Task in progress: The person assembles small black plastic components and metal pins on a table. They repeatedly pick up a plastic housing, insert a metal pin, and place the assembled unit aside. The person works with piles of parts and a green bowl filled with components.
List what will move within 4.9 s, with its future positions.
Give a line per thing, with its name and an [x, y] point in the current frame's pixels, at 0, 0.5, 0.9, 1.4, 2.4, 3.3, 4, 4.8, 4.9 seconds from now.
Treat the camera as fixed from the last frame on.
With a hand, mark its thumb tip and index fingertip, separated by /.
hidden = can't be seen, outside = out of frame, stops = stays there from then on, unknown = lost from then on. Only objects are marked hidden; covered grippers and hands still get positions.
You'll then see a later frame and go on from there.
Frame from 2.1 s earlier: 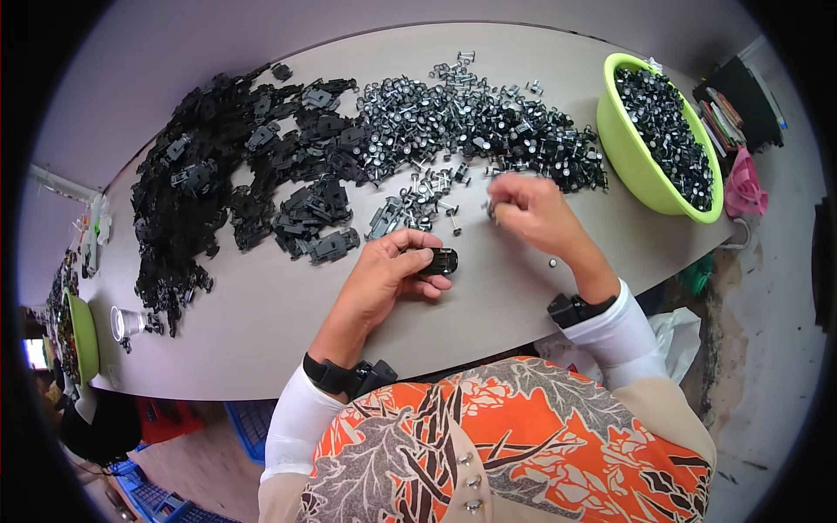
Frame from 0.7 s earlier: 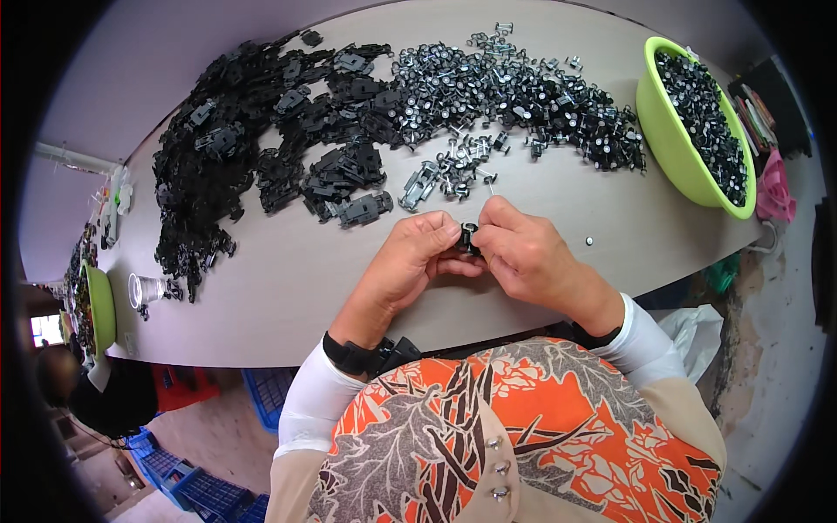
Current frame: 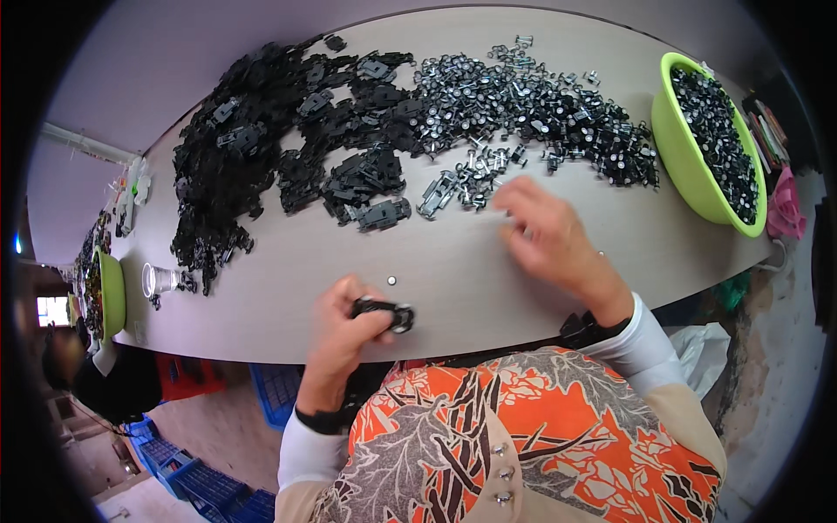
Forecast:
black plastic chassis plate: [385, 213] [385, 213] [392, 204] [468, 247] [481, 252] [477, 258] [479, 261] [333, 377] [323, 383]
metal axle pin with wheels: [513, 208] [515, 214] [514, 215] [513, 230] [495, 251] hidden hidden hidden hidden
metal axle pin with wheels: hidden hidden hidden hidden [547, 170] [484, 258] [479, 260] [349, 377] hidden
left hand: [387, 314]/[364, 311] [302, 343]/[298, 344] [383, 215]/[384, 198] [470, 248]/[466, 240] [481, 236]/[484, 243] [459, 215]/[498, 237] [470, 247]/[471, 261] [336, 381]/[315, 377] [322, 391]/[306, 387]
right hand: [511, 237]/[498, 217] [515, 229]/[507, 207] [517, 228]/[512, 210] [521, 247]/[513, 218] [551, 171]/[546, 162] [500, 266]/[496, 262] [493, 275]/[496, 271] [517, 202]/[511, 191] [516, 212]/[515, 200]

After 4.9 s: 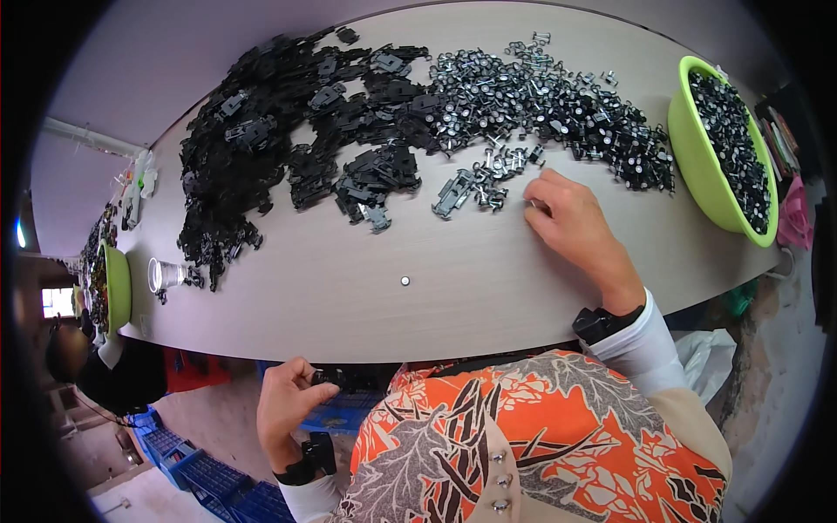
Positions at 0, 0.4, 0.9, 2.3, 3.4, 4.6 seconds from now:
black plastic chassis plate: [454, 194] [454, 194] [471, 228] [500, 242] [503, 264] hidden
metal axle pin with wheels: [536, 204] [535, 211] hidden [513, 242] hidden hidden
metal axle pin with wheels: hidden hidden hidden [549, 170] [507, 260] hidden
left hand: [331, 388]/[315, 384] [435, 212]/[424, 211] [478, 236]/[471, 218] [498, 233]/[506, 232] [497, 243]/[494, 262] [324, 363]/[318, 357]
right hand: [533, 212]/[532, 200] [533, 226]/[531, 204] [529, 239]/[522, 199] [555, 174]/[547, 167] [520, 275]/[526, 274] [544, 169]/[536, 158]

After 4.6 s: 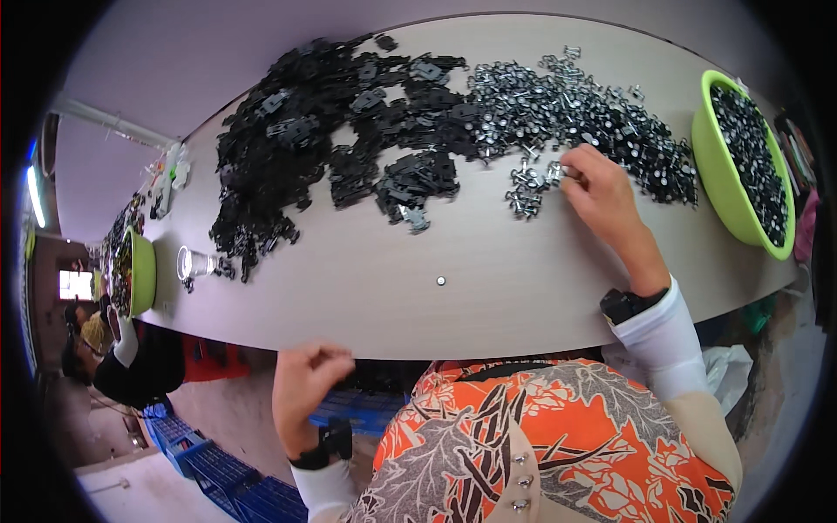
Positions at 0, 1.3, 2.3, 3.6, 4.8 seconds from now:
black plastic chassis plate: hidden [466, 192] [511, 253] [539, 272] [547, 263]
metal axle pin with wheels: hidden [563, 186] [589, 220] [554, 275] [564, 267]
left hand: [352, 362]/[345, 356] [459, 207]/[452, 192] [515, 245]/[508, 241] [533, 242]/[538, 257] [532, 234]/[550, 251]
right hand: [571, 179]/[564, 167] [582, 221]/[572, 196] [592, 229]/[589, 213] [549, 291]/[566, 290] [606, 224]/[611, 218]

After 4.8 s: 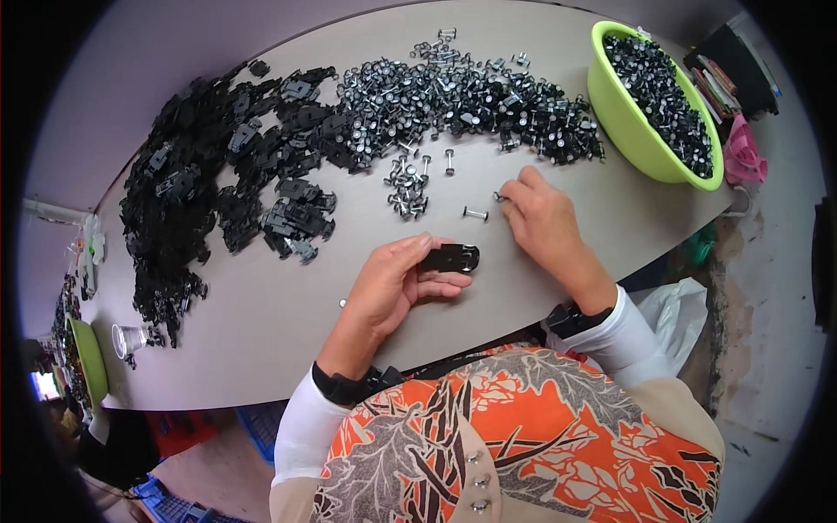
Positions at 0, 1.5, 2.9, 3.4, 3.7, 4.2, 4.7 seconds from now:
black plastic chassis plate: [449, 258] [404, 310] hidden hidden hidden hidden hidden
black plastic chassis plate: hidden hidden [392, 245] [441, 269] [447, 269] [450, 259] [442, 256]
metal axle pin with wheels: [475, 213] [475, 213] [471, 235] [455, 261] [462, 265] [462, 256] [457, 248]
metal axle pin with wheels: [500, 197] [423, 309] hidden hidden hidden hidden hidden
left hand: [425, 233]/[450, 244] [402, 313]/[377, 311] [399, 258]/[391, 213] [446, 262]/[441, 254] [439, 253]/[441, 261] [444, 244]/[446, 253] [437, 237]/[445, 249]
right hand: [507, 202]/[511, 195] [443, 293]/[422, 279] [478, 251]/[465, 223] [465, 274]/[445, 241] [467, 282]/[453, 251] [480, 255]/[469, 219] [519, 171]/[519, 158]

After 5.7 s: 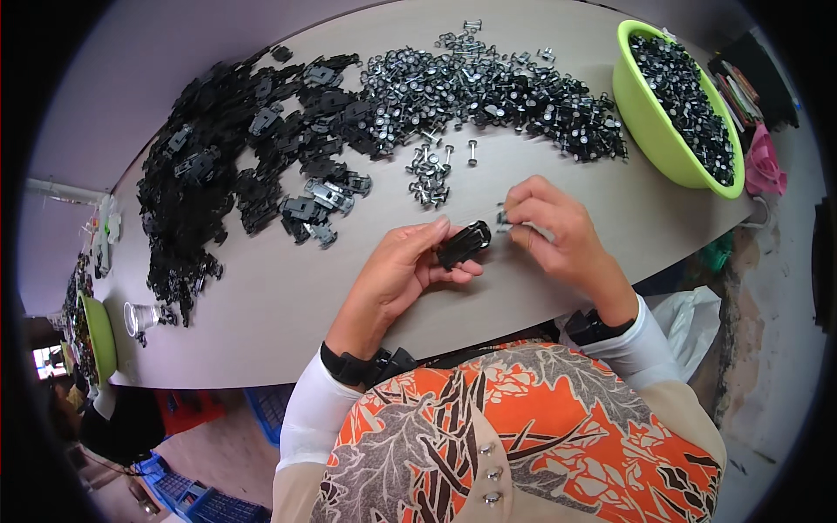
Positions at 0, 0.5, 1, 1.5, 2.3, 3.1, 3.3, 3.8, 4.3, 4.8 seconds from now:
black plastic chassis plate: [463, 245] [458, 254] [461, 263] [455, 262] [298, 411] hidden hidden hidden hidden hidden
metal axle pin with wheels: [502, 217] [463, 253] [466, 263] [457, 261] hidden hidden hidden hidden hidden hidden
metal axle pin with wheels: hidden hidden hidden hidden hidden hidden hidden hidden [460, 201] [473, 216]
left hand: [441, 218]/[469, 235] [448, 253]/[465, 248] [452, 260]/[453, 266] [451, 260]/[446, 266] [297, 416]/[295, 416] [310, 366]/[313, 359] [347, 308]/[347, 295] [420, 231]/[427, 215] [323, 212]/[325, 180] [363, 212]/[360, 191]
right hand: [515, 227]/[517, 224] [481, 259]/[486, 260] [479, 277]/[490, 277] [470, 274]/[464, 263] [553, 151]/[565, 105] [600, 168]/[606, 137] [563, 171]/[551, 140] [444, 202]/[430, 192] [478, 212]/[475, 199] [482, 249]/[478, 230]

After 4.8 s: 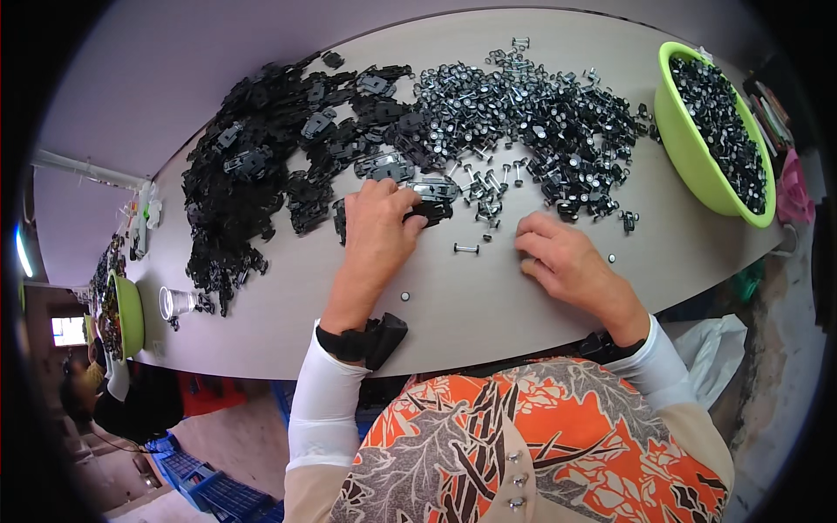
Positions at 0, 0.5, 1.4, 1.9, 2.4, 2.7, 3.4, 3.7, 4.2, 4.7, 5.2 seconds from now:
black plastic chassis plate: [426, 209] [488, 256] [513, 285] [503, 278] [518, 278] [505, 281] [500, 287] [465, 302] [341, 403] hidden hidden
black plastic chassis plate: hidden [358, 214] [358, 214] [358, 214] [358, 214] [358, 214] [358, 214] [358, 214] [358, 214] [358, 213] [374, 261]
metal axle pin with wheels: [522, 234] [534, 251] [528, 284] [519, 277] [538, 274] hidden hidden hidden hidden hidden hidden
metal axle pin with wheels: [629, 222] [629, 222] [629, 222] [616, 233] [602, 238] [512, 278] [503, 284] [434, 342] [354, 401] hidden hidden
metal axle pin with wheels: [466, 248] [466, 248] [466, 248] [466, 248] [466, 248] [466, 248] [466, 248] [466, 248] [478, 268] [490, 286] [493, 265]
left hand: [415, 221]/[413, 200] [491, 263]/[490, 248] [514, 285]/[512, 283] [505, 278]/[514, 266] [500, 253]/[522, 265] [492, 266]/[516, 275] [494, 276]/[501, 293] [485, 307]/[476, 310] [347, 411]/[333, 414] [376, 239]/[354, 249] [371, 275]/[368, 252]
right hand: [527, 266]/[525, 247] [535, 275]/[532, 240] [545, 290]/[550, 264] [615, 235]/[618, 236] [612, 247]/[609, 240] [526, 289]/[526, 286] [511, 303]/[516, 302] [489, 323]/[471, 309] [485, 261]/[475, 261] [501, 292]/[501, 281] [504, 288]/[498, 280]

